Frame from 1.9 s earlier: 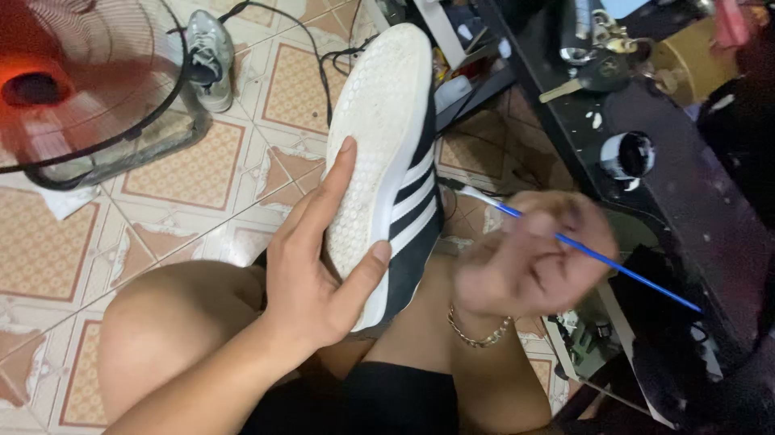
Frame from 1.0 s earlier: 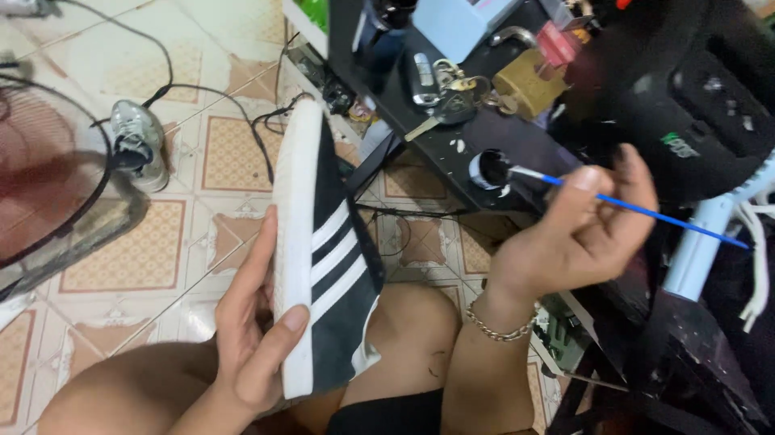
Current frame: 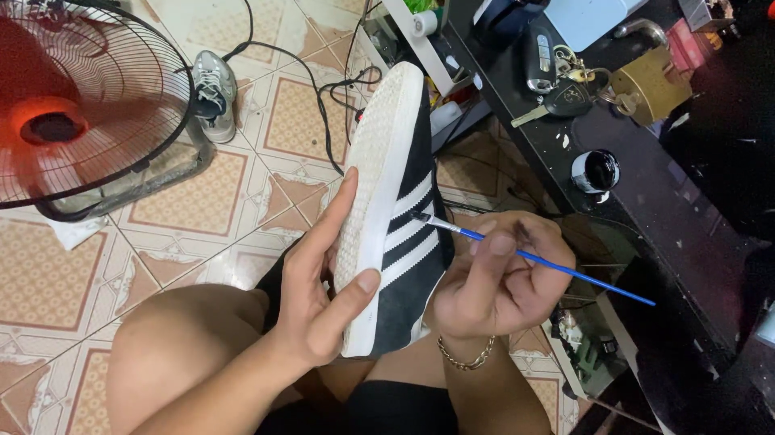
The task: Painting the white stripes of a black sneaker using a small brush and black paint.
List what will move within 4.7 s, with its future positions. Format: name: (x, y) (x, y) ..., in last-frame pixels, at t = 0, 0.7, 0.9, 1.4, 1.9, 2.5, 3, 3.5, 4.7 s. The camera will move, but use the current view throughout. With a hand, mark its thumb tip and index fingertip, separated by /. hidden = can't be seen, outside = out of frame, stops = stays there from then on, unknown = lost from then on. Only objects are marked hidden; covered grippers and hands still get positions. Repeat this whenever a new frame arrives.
black sneaker with white stripes: (397, 217) (402, 218) (399, 231) (402, 235) (407, 238) (413, 239) (411, 236) stops
small blue paintbrush: (533, 259) (590, 273) (706, 271) (715, 239) (600, 278) (579, 281) (586, 305) (581, 300) (711, 266)
left hand: (371, 272)/(350, 176) (374, 278)/(360, 177) (365, 285)/(361, 181) (368, 291)/(364, 187) (370, 297)/(369, 190) (375, 301)/(373, 194) (374, 302)/(369, 192) (374, 303)/(368, 192) (376, 293)/(369, 187)
right hand: (504, 236)/(517, 229) (571, 245)/(574, 235) (699, 235)/(750, 228) (682, 195)/(712, 187) (583, 249)/(584, 239) (558, 251)/(562, 242) (553, 275)/(584, 260) (544, 263)/(566, 253) (701, 232)/(737, 219)

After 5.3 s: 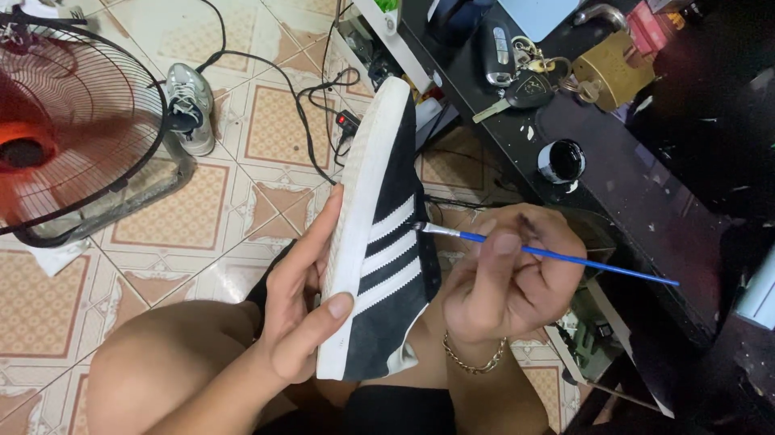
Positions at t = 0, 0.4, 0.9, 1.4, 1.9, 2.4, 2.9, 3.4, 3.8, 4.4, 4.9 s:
black sneaker with white stripes: (380, 237) (377, 235) (370, 222) (233, 154) (144, 168) (147, 168) (196, 148) (261, 164) (287, 175) (310, 181) (323, 171)
small blue paintbrush: (546, 254) (543, 260) (577, 266) (531, 251) (483, 244) (480, 230) (505, 239) (690, 223) (661, 196) (665, 198) (485, 254)
left hand: (346, 303)/(337, 196) (346, 305)/(335, 196) (339, 288)/(324, 186) (253, 216)/(165, 155) (212, 202)/(105, 200) (218, 204)/(112, 202) (234, 208)/(170, 162) (245, 217)/(253, 157) (237, 215)/(284, 176) (271, 215)/(283, 169) (294, 224)/(273, 166)
right hand: (507, 232)/(523, 218) (504, 235)/(527, 221) (561, 239)/(566, 220) (516, 225)/(533, 217) (458, 213)/(475, 204) (453, 203)/(468, 193) (480, 212)/(510, 196) (670, 186)/(732, 174) (616, 163)/(665, 142) (677, 174)/(728, 153) (468, 237)/(482, 212)

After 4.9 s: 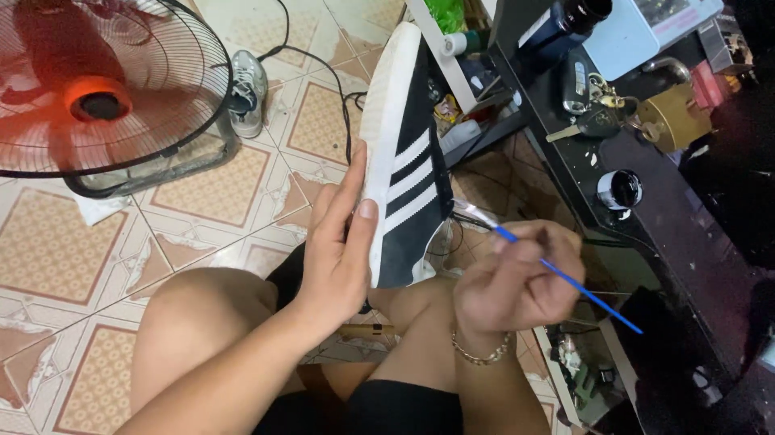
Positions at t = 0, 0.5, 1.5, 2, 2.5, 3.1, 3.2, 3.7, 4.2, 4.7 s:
black sneaker with white stripes: (403, 163) (401, 161) (402, 161) (408, 167) (401, 183) (403, 186) (405, 187) (407, 179) stops
small blue paintbrush: (549, 266) (517, 250) (520, 247) (583, 276) (723, 262) (720, 254) (721, 255) (588, 274) (528, 249) (525, 245)
right hand: (535, 247)/(551, 227) (494, 227)/(511, 210) (491, 220)/(506, 203) (569, 252)/(598, 226) (696, 220)/(738, 207) (689, 213)/(723, 201) (690, 214)/(725, 200) (574, 248)/(606, 227) (501, 227)/(526, 206) (495, 225)/(515, 203)

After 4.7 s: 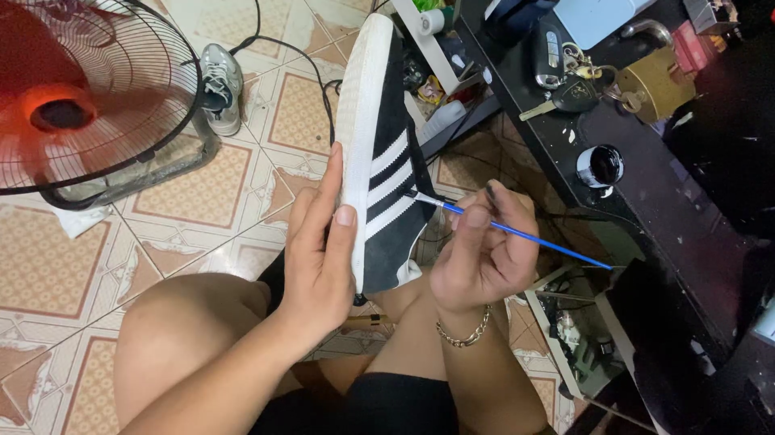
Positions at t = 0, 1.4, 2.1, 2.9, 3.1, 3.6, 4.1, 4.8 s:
small blue paintbrush: (509, 230) (510, 235) (589, 268) (704, 215) (720, 233) (538, 220) (528, 216) (529, 222)
right hand: (477, 210)/(496, 187) (481, 207)/(503, 190) (571, 242)/(600, 211) (665, 172)/(714, 152) (695, 186)/(730, 172) (510, 202)/(528, 177) (491, 196)/(510, 167) (490, 199)/(505, 175)

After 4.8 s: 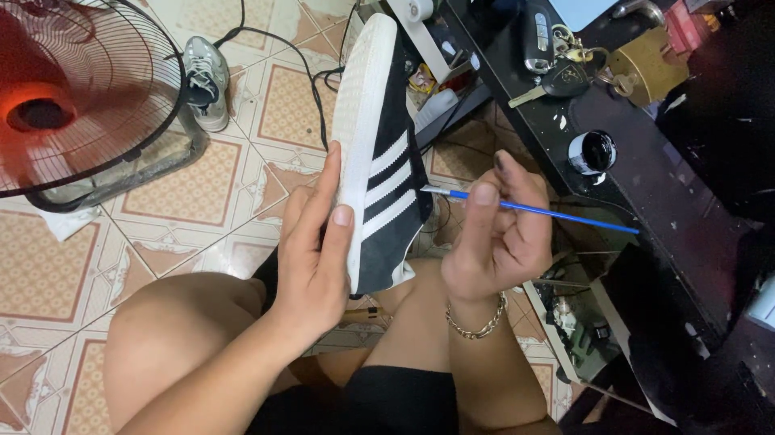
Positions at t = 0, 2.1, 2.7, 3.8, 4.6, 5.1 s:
black sneaker with white stripes: (380, 163) hidden hidden (356, 214) (345, 181) (346, 182)
small blue paintbrush: (526, 208) hidden (610, 154) (675, 173) (528, 245) (496, 238)
left hand: (341, 212)/(331, 152) (582, 145)/(617, 147) (609, 122)/(646, 110) (320, 228)/(307, 164) (333, 218)/(295, 147) (333, 217)/(297, 148)

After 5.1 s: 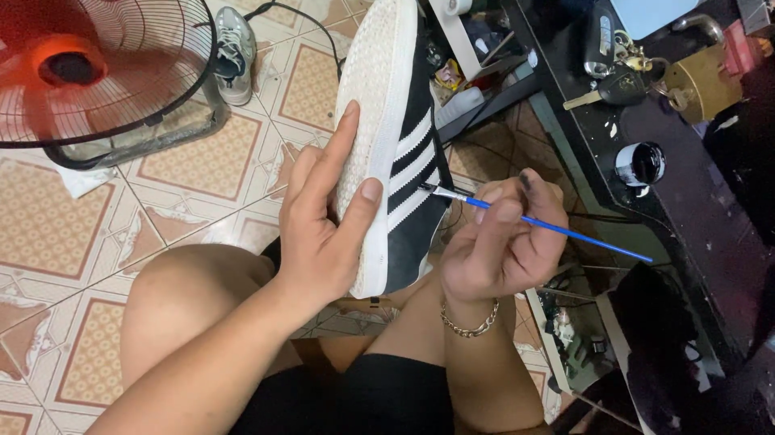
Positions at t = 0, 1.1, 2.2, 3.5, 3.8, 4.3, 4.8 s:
black sneaker with white stripes: (392, 151) (395, 150) (392, 168) (386, 155) stops
small blue paintbrush: (535, 222) (538, 222) (754, 242) (528, 229) (515, 227) (516, 231) (517, 233)
right hand: (511, 203)/(532, 171) (507, 197)/(527, 171) (746, 209)/outside (502, 208)/(518, 183) (485, 204)/(501, 177) (487, 206)/(501, 181) (485, 208)/(500, 184)

